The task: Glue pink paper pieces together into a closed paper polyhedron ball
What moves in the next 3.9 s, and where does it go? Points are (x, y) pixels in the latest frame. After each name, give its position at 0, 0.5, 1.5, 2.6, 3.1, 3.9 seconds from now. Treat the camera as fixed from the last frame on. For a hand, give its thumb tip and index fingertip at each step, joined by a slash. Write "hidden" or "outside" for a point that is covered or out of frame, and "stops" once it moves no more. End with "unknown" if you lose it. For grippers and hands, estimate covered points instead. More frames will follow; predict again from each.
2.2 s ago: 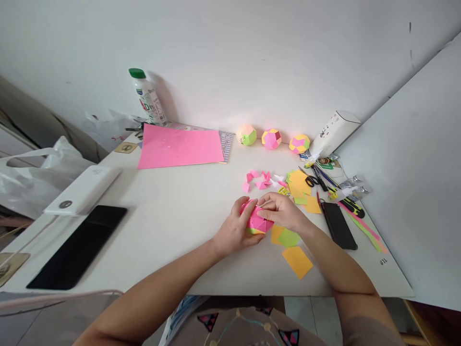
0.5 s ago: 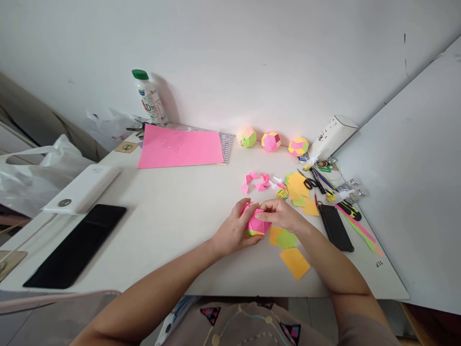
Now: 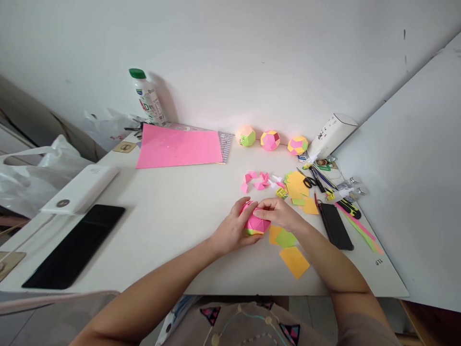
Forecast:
right hand: (254, 211)/(256, 217) (254, 210)/(257, 215) (254, 205)/(257, 212) (264, 220)/(264, 216) (257, 217)/(262, 222) (256, 218)/(263, 226)

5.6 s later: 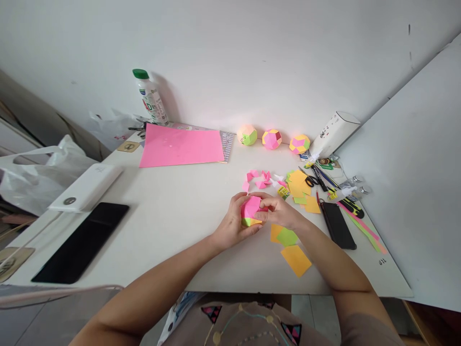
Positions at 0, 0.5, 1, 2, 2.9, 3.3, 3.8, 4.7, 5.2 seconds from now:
left hand: (260, 226)/(252, 197) (259, 225)/(251, 197) (260, 224)/(252, 196) (260, 225)/(254, 197) (260, 228)/(255, 200) (261, 229)/(256, 201) (261, 228)/(257, 200) (236, 189)/(257, 200) (236, 189)/(254, 192)
right hand: (254, 215)/(260, 218) (252, 214)/(262, 217) (252, 214)/(259, 218) (252, 217)/(259, 218) (252, 208)/(244, 200) (252, 210)/(244, 202) (252, 205)/(246, 205) (258, 201)/(253, 204) (250, 221)/(249, 201)

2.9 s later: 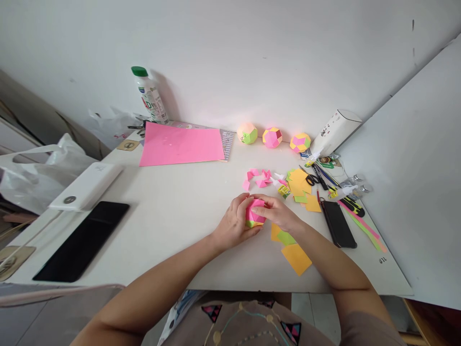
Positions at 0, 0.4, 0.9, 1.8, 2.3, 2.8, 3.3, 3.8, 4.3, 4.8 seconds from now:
unfinished pink paper polyhedron ball: (255, 212) (256, 213) (256, 214) (253, 205) (248, 203) (244, 204) (247, 206) (243, 205) (238, 200) (229, 185)
left hand: (261, 227)/(256, 199) (262, 227)/(257, 200) (261, 227)/(257, 199) (236, 188)/(257, 199) (236, 188)/(255, 191) (226, 184)/(255, 193) (238, 189)/(255, 196) (228, 186)/(252, 193) (220, 181)/(244, 184) (206, 173)/(235, 174)
right hand: (252, 207)/(245, 199) (252, 209)/(245, 201) (253, 204)/(247, 204) (259, 200)/(253, 202) (251, 220)/(249, 200) (254, 213)/(250, 209) (255, 207)/(255, 214) (270, 198)/(261, 198) (278, 184)/(269, 186) (275, 189)/(277, 176)

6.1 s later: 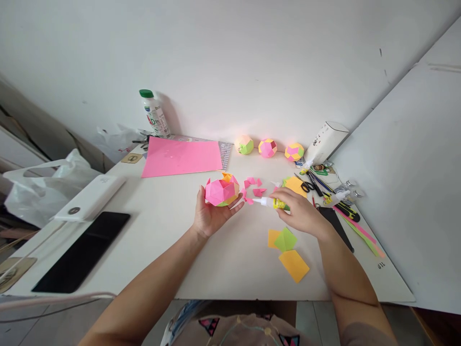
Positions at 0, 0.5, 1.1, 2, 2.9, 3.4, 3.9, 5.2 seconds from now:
unfinished pink paper polyhedron ball: (222, 190) (230, 196) (231, 199) (229, 198) (234, 207) (233, 208) (237, 203) (249, 223)
glue bottle with yellow label: (275, 203) (270, 211) (274, 212) (280, 210) hidden hidden (273, 225) (273, 225)
small folded pink paper piece: (249, 201) (247, 206) (248, 208) (246, 206) (251, 220) (251, 224) (268, 206) (256, 211)
left hand: (204, 183)/(229, 181) (213, 186)/(236, 185) (215, 187)/(238, 186) (212, 186)/(236, 187) (217, 192)/(243, 197) (214, 193)/(242, 198) (221, 190)/(245, 194) (248, 227)/(251, 225)
right hand: (282, 207)/(267, 197) (277, 214)/(262, 209) (280, 214)/(265, 210) (286, 214)/(270, 205) (249, 211)/(243, 214) (253, 220)/(245, 214) (273, 203)/(273, 205) (259, 207)/(262, 211)

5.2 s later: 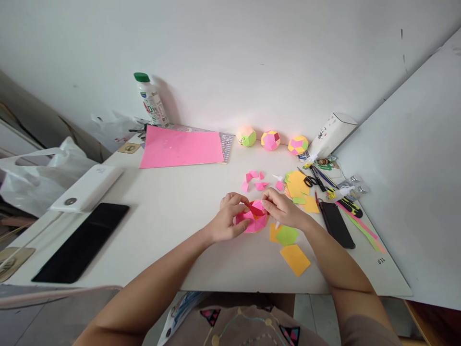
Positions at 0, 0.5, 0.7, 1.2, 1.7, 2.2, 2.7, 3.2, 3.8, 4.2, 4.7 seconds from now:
small folded pink paper piece: (259, 206) (249, 203) (247, 205) (247, 206) (248, 206) (263, 203) (254, 206) (261, 204) (259, 205) (261, 203) (264, 195)
left hand: (251, 221)/(253, 220) (253, 215)/(250, 220) (252, 213)/(246, 218) (251, 210)/(248, 217) (251, 208)/(250, 214) (251, 210)/(249, 217) (252, 216)/(253, 221) (248, 215)/(249, 221) (245, 230)/(254, 200) (242, 227)/(242, 186) (240, 211)/(242, 186)
right hand: (262, 201)/(266, 206) (257, 206)/(255, 209) (255, 211)/(250, 216) (256, 212)/(253, 221) (257, 214)/(256, 225) (268, 201)/(268, 204) (261, 208)/(259, 211) (267, 205)/(267, 207) (262, 201)/(265, 204) (262, 198)/(266, 202) (267, 191)/(268, 193)

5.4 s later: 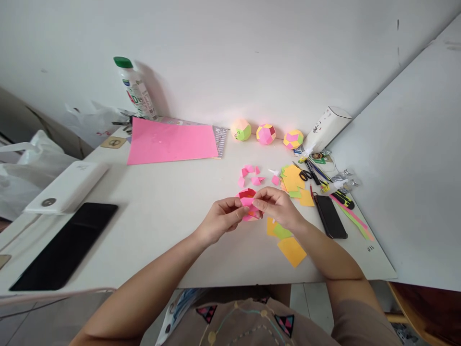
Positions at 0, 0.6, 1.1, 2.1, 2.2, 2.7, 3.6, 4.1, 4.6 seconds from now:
glue bottle with yellow label: (280, 212) (280, 210) (284, 185) (265, 191) (266, 191) (268, 192) (265, 197) (265, 199) (267, 196)
small folded pink paper piece: (247, 202) (238, 191) (234, 186) (235, 189) stops
left hand: (250, 207)/(245, 215) (237, 196)/(229, 209) (231, 188)/(229, 195) (234, 191)/(233, 196) (236, 193)/(235, 199) (236, 194)/(236, 200) (236, 194)/(233, 201) stops
right hand: (253, 201)/(254, 203) (287, 207)/(275, 207) (277, 194)/(279, 178) (257, 201)/(265, 183) (257, 203)/(264, 183) (258, 205)/(266, 183) (254, 211)/(263, 191) stops

